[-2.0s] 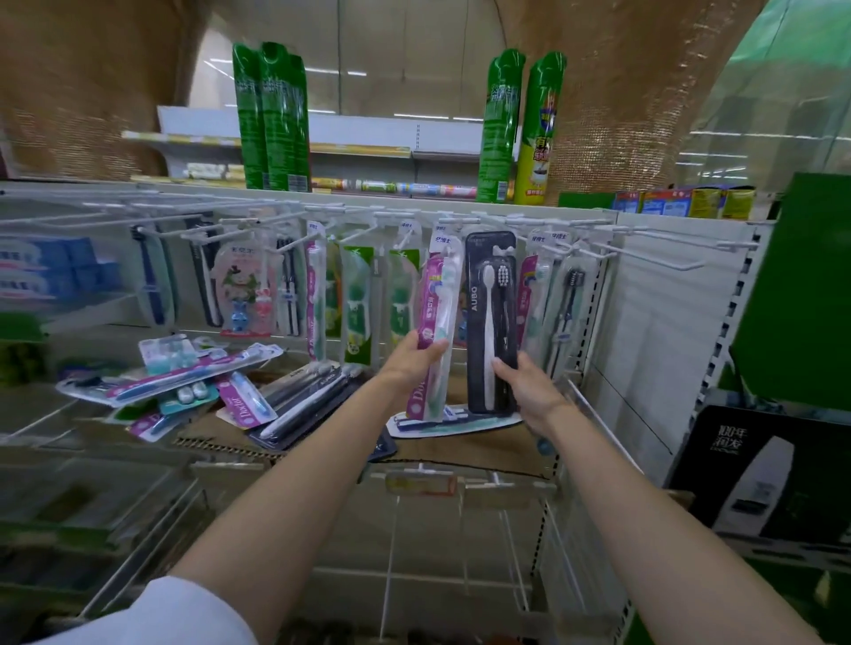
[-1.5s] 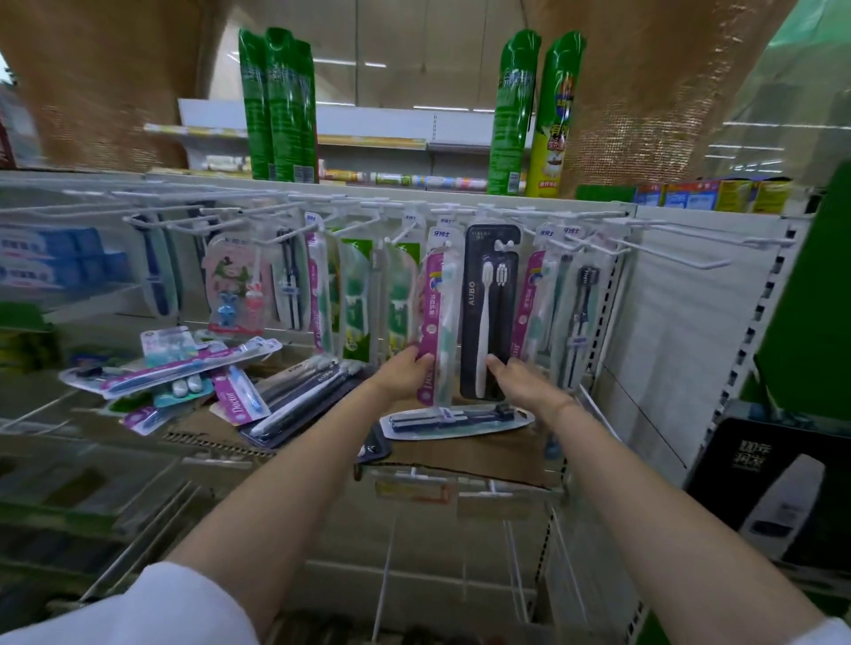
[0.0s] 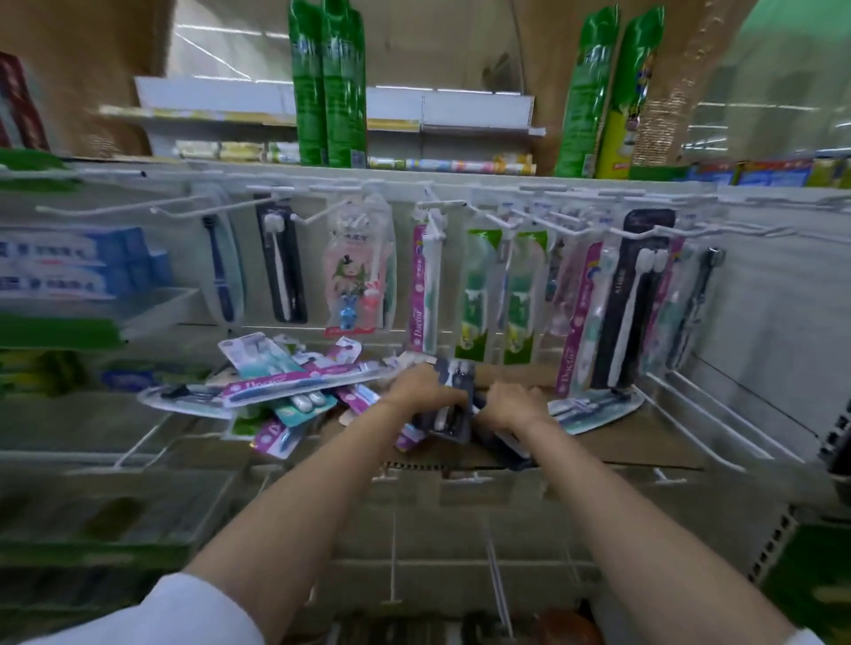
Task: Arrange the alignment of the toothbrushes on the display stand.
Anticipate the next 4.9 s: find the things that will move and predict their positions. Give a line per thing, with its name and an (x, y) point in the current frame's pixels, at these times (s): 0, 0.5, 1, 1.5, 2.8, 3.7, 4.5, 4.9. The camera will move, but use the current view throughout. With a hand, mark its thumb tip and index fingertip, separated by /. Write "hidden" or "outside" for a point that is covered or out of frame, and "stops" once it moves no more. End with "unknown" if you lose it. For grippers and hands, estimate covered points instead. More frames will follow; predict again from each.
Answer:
black twin toothbrush pack: (449, 399) (440, 392) (450, 399) (439, 397) (414, 348) (423, 309) (427, 295) (427, 295)
black twin toothbrush pack: (499, 432) (480, 438) (490, 436) (495, 427) (507, 316) (489, 305) (487, 294) (487, 294)
purple and white toothbrush pack: (303, 382) (303, 382) (303, 382) (303, 382) (303, 382) (303, 382) (321, 383) (312, 379)
purple and white toothbrush pack: (372, 410) (372, 410) (372, 410) (372, 410) (372, 410) (372, 410) (393, 423) (373, 417)
left hand: (463, 392)/(441, 385) (456, 384)/(448, 375) (464, 393)/(430, 387) (460, 379)/(429, 383) (425, 372)/(408, 346) (434, 333)/(414, 328) (310, 379)/(321, 369) (326, 389)/(306, 382)
right hand: (479, 421)/(486, 414) (456, 403)/(489, 412) (463, 429)/(472, 436) (484, 422)/(499, 425) (516, 333)/(526, 328) (496, 327)/(502, 328) (411, 407)/(411, 415) (355, 401)/(368, 394)

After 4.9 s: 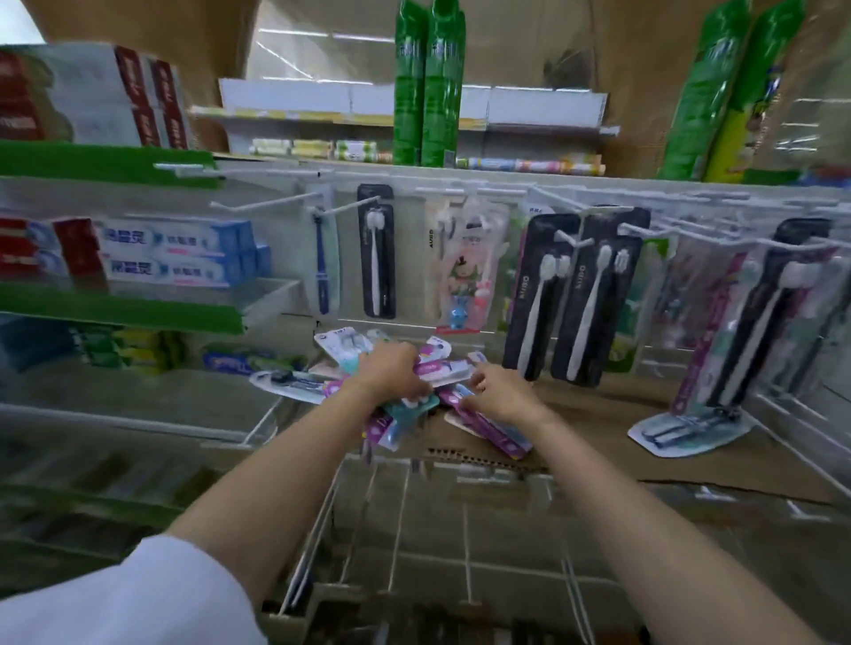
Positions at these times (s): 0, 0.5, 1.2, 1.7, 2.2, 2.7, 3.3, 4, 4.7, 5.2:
purple and white toothbrush pack: (412, 375) (362, 375) (376, 344) (412, 318) (432, 303) (424, 293) (434, 271) stops
purple and white toothbrush pack: (484, 419) (449, 389) (456, 377) (488, 318) (482, 306) (480, 297) (470, 281) stops
teal twin toothbrush pack: (372, 372) (372, 372) (372, 372) (372, 372) (372, 372) (372, 372) (372, 374) (362, 346) (441, 330) (406, 327)
purple and white toothbrush pack: (396, 410) (396, 410) (396, 410) (396, 410) (396, 410) (396, 410) (396, 410) (396, 410) (399, 375) (351, 277)
left hand: (429, 386)/(409, 378) (413, 359)/(393, 355) (415, 311)/(394, 310) (440, 306)/(429, 296) (445, 281)/(446, 284) (437, 275)/(435, 285) (355, 338)/(356, 346) (353, 367)/(354, 373) (418, 360)/(404, 363) (371, 300)/(372, 291)
right hand: (459, 401)/(469, 394) (466, 384)/(471, 386) (453, 372)/(460, 365) (482, 330)/(497, 321) (476, 313)/(484, 308) (480, 305)/(484, 301) (402, 364)/(396, 366) (375, 373)/(399, 350) (445, 353)/(480, 325) (409, 356)/(439, 335)

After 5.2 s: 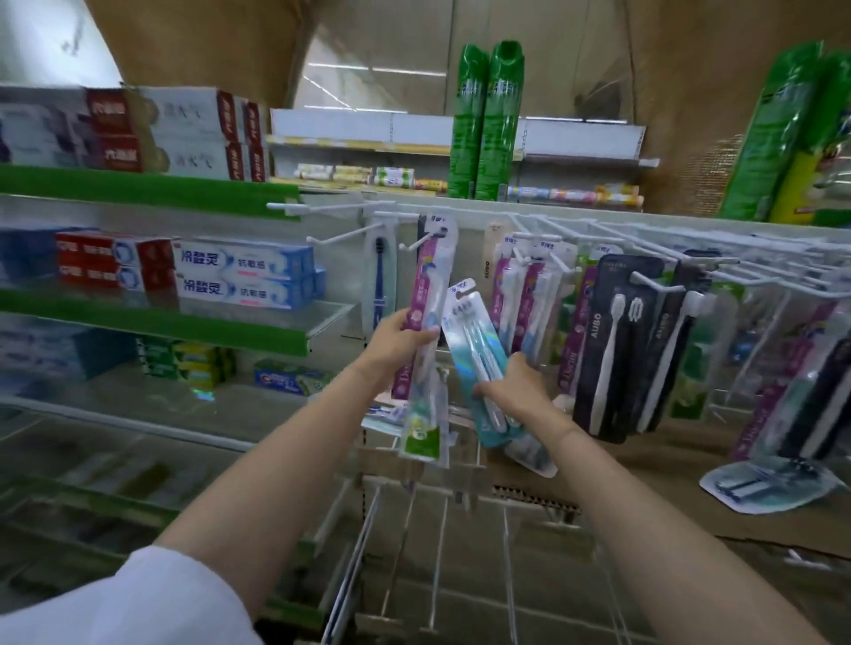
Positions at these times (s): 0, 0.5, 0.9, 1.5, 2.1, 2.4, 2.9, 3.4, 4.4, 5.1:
teal twin toothbrush pack: (479, 362) (479, 362) (503, 354) (360, 335) (322, 301) (335, 293) stops
purple and white toothbrush pack: (423, 309) (407, 311) (404, 314) (422, 295) stops
green toothbrush pack: (425, 419) (425, 419) (425, 419) (425, 419) (425, 419) (425, 419) (402, 407) (413, 408) (418, 407) (432, 406)
beige twin toothbrush pack: (385, 395) (385, 395) (385, 395) (385, 395) (385, 395) (385, 395) (385, 395) (409, 413) (399, 419) (377, 403)
left hand: (440, 332)/(439, 322) (419, 324)/(413, 328) (417, 328)/(406, 330) (331, 332)/(348, 330) (304, 332)/(312, 332) (331, 368)/(331, 380) (357, 409)/(337, 401) (384, 403)/(378, 413) (376, 405)/(326, 387) (327, 366)/(332, 369)
right hand: (473, 389)/(501, 368) (473, 388)/(496, 370) (490, 385)/(506, 370) (380, 365)/(390, 339) (326, 327)/(367, 328) (389, 373)/(405, 379) (409, 420)/(440, 392) (420, 414)/(442, 392) (414, 414)/(425, 391) (428, 396)/(444, 385)

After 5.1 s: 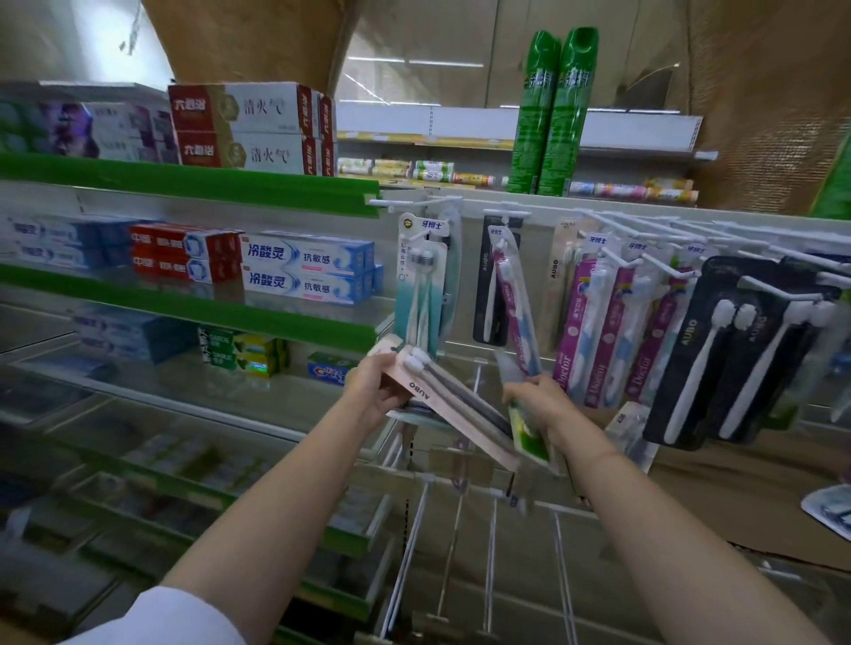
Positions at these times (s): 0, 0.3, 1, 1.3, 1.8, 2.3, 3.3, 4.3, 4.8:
green toothbrush pack: (527, 412) (512, 433) (476, 334) (473, 336) (483, 349) (480, 325) (495, 313) (488, 317) (488, 317)
beige twin toothbrush pack: (445, 403) (400, 430) (417, 350) (415, 354) (413, 351) (373, 336) (418, 305) stops
oval twin toothbrush pack: (425, 418) (425, 418) (425, 418) (425, 418) (425, 418) (425, 418) (425, 418) (505, 447) (763, 529)
beige twin toothbrush pack: (633, 435) (633, 435) (633, 435) (633, 435) (633, 435) (633, 435) (633, 435) (633, 435) (635, 462)
left hand: (400, 364)/(403, 367) (400, 342)/(408, 357) (415, 282)/(414, 287) (412, 278)/(413, 283) (412, 275)/(412, 279) (362, 253)/(363, 259) (408, 332)/(403, 337) (471, 415)/(452, 425) (618, 465)/(614, 477)
right hand: (501, 398)/(514, 388) (466, 396)/(477, 408) (473, 316)/(474, 292) (470, 304)/(473, 289) (484, 300)/(493, 305) (483, 298)/(497, 299) (490, 361)/(516, 350) (531, 464)/(528, 416) (706, 499)/(725, 508)

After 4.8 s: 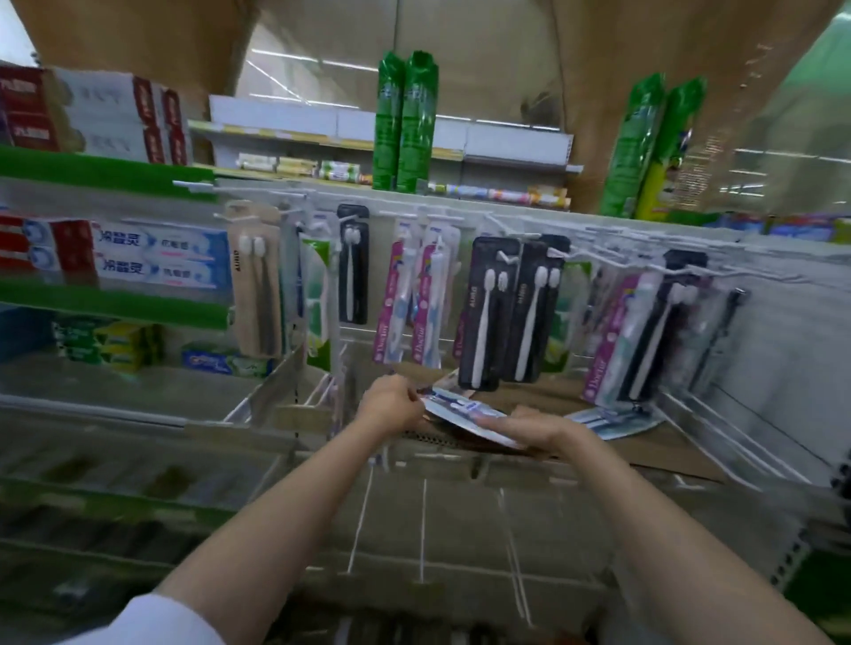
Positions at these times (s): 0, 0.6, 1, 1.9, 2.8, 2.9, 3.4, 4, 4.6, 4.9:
oval twin toothbrush pack: (465, 415) (503, 436) (511, 427) (460, 403) (444, 331) (444, 327) (442, 322) (445, 316) (437, 301) (437, 301)
beige twin toothbrush pack: (443, 395) (440, 426) (434, 412) (369, 421) (386, 310) (388, 307) (386, 308) (394, 297) stops
left hand: (419, 400)/(417, 410) (465, 410)/(441, 395) (450, 417)/(433, 399) (385, 404)/(363, 395) (379, 329)/(384, 314) (381, 327)/(385, 312) (379, 326)/(388, 313) (380, 301)/(385, 299) (459, 352)/(453, 353) (549, 405)/(545, 408)
right hand: (474, 416)/(501, 427) (516, 423)/(528, 448) (520, 404)/(526, 430) (452, 397)/(470, 399) (436, 339)/(451, 333) (435, 336)/(450, 331) (429, 335)/(440, 322) (433, 328)/(442, 315) (502, 380)/(496, 390) (600, 412)/(601, 426)

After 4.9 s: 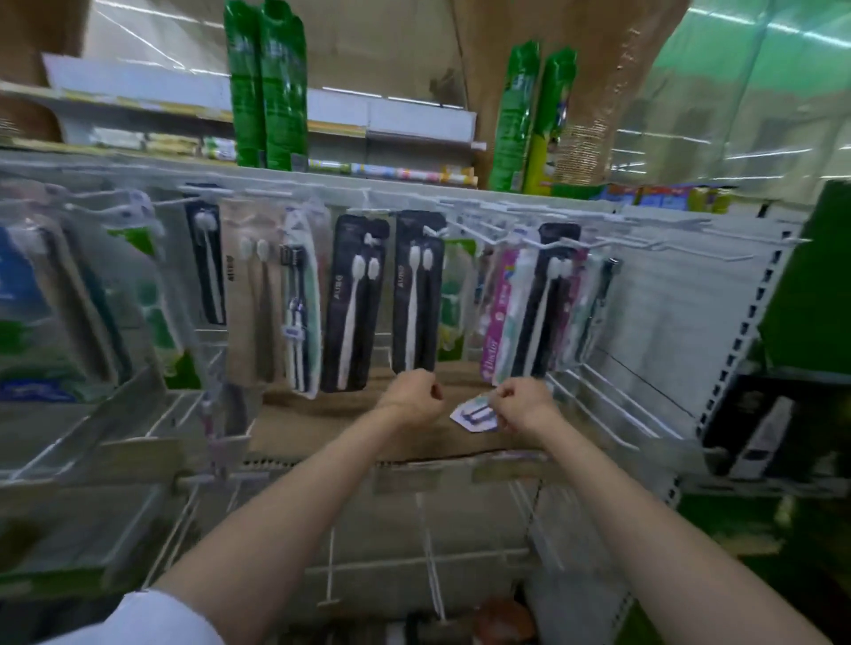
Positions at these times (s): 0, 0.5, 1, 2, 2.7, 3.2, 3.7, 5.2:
black twin toothbrush pack: (355, 305) (355, 305) (355, 305) (355, 305) (355, 305) (355, 305) (369, 308) (386, 250)
black twin toothbrush pack: (418, 293) (418, 293) (418, 293) (418, 293) (418, 293) (418, 293) (422, 297) (374, 320)
oval twin toothbrush pack: (485, 411) (538, 414) (582, 377) (487, 315) (483, 315) (474, 297) stops
left hand: (439, 398)/(437, 401) (521, 430)/(498, 412) (549, 416)/(541, 404) (439, 315)/(452, 336) (426, 337)/(431, 342) (374, 325)/(377, 331) (366, 305)/(338, 299) (305, 315)/(319, 312)
right hand: (492, 397)/(492, 412) (555, 403)/(562, 414) (576, 369)/(579, 368) (480, 327)/(485, 315) (474, 306)/(485, 315) (453, 341)/(452, 350) (425, 302)/(436, 297) (386, 315)/(392, 324)

